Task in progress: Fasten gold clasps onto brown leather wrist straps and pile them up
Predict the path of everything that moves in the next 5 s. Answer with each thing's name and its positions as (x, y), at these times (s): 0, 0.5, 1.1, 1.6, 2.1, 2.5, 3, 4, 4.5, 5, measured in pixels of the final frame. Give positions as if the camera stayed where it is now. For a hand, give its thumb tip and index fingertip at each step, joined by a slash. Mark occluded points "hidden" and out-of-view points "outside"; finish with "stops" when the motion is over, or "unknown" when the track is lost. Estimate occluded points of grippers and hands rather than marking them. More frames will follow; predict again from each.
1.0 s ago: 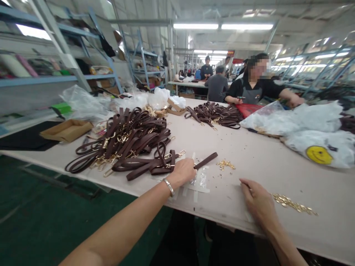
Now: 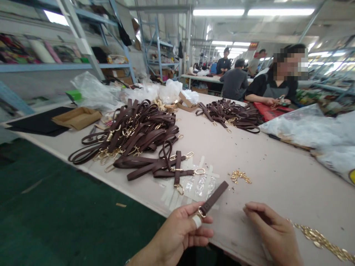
brown leather wrist strap with gold clasp: (214, 199) (232, 213) (236, 219) (242, 228) (235, 214) (236, 214) (237, 216) (271, 250) hidden hidden
left hand: (205, 217)/(206, 202) (217, 244)/(216, 243) (222, 259)/(230, 241) (220, 261)/(233, 247) (231, 246)/(233, 232) (215, 232)/(220, 223) (235, 250)/(227, 238) (222, 248)/(229, 233) (170, 164)/(173, 164) (175, 158)/(177, 157)
right hand: (248, 208)/(247, 205) (230, 243)/(234, 238) (227, 259)/(230, 260) (230, 257)/(233, 258) (284, 234)/(283, 227) (295, 220)/(290, 215) (258, 242)/(261, 235) unknown

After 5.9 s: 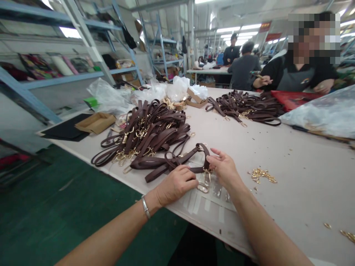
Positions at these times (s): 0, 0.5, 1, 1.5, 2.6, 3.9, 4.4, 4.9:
brown leather wrist strap with gold clasp: (191, 182) (201, 203) (217, 240) (212, 264) (238, 224) (250, 261) (254, 228) (253, 233)
brown leather wrist strap with gold clasp: (206, 157) (194, 160) (182, 163) stops

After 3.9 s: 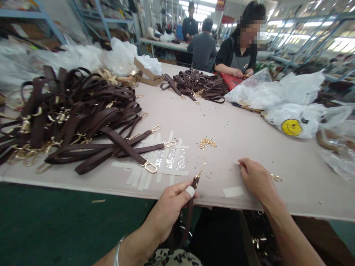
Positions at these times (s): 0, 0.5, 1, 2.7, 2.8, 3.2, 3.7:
brown leather wrist strap with gold clasp: (189, 211) (194, 186) (193, 190) hidden hidden hidden hidden
brown leather wrist strap with gold clasp: (125, 146) (125, 146) (125, 146) (134, 151) (135, 151) (145, 166) (181, 179)
left hand: (198, 190)/(201, 195) (201, 194)/(197, 187) (194, 195)/(203, 191) (136, 156)/(144, 156) (136, 154)/(143, 154) (151, 160)/(158, 162) (185, 183)/(191, 178)
right hand: (244, 166)/(239, 162) (222, 179)/(224, 173) (204, 193)/(204, 192) unknown

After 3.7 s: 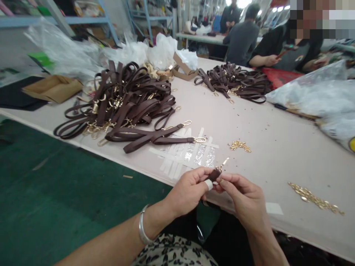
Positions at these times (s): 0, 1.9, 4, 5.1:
brown leather wrist strap with gold clasp: (212, 177) (249, 200) hidden hidden
brown leather wrist strap with gold clasp: (168, 132) (168, 132) (172, 128) (193, 177)
left hand: (217, 182)/(223, 178) (246, 211)/(241, 201) (177, 129)/(177, 127) (205, 168)/(206, 162)
right hand: (220, 181)/(218, 179) (303, 182)/(292, 180) unknown

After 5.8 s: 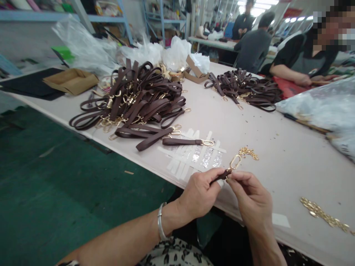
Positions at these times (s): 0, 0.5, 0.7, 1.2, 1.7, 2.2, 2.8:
brown leather wrist strap with gold clasp: (221, 177) (238, 189) (246, 189) (239, 195) (235, 193) (231, 192) (226, 193)
left hand: (221, 183)/(236, 174) (229, 192)/(238, 182) (234, 193)/(239, 182) (235, 204)/(237, 193) (233, 200)/(232, 193) (233, 200)/(232, 193) (227, 199)/(235, 198)
right hand: (229, 179)/(231, 176) (235, 187)/(239, 186) (269, 194)/(271, 190) (303, 201)/(294, 194) (300, 208)/(293, 200) (268, 203)/(269, 199) (235, 201)/(236, 200)

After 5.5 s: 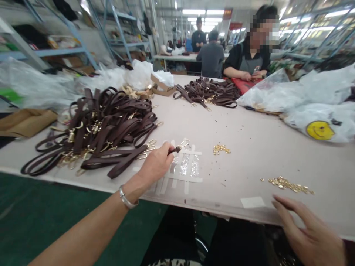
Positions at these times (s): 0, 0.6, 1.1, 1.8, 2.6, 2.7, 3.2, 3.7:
brown leather wrist strap with gold clasp: (169, 152) (171, 187) (171, 185) (180, 179) (182, 186) (182, 186) (198, 185) (194, 184)
left hand: (171, 154)/(174, 153) (180, 179)/(183, 176) (180, 178)/(182, 174) (185, 185)/(192, 174) (183, 191)/(196, 179) (184, 191)/(196, 180) (197, 190)/(204, 177) (201, 191)/(203, 180)
right hand: (278, 211)/(277, 200) (214, 155)/(213, 156) (212, 159)/(206, 158) (189, 182)/(189, 177) (190, 186)/(191, 184) (191, 186)/(191, 182) (213, 187)/(213, 172) (265, 179)/(263, 176)

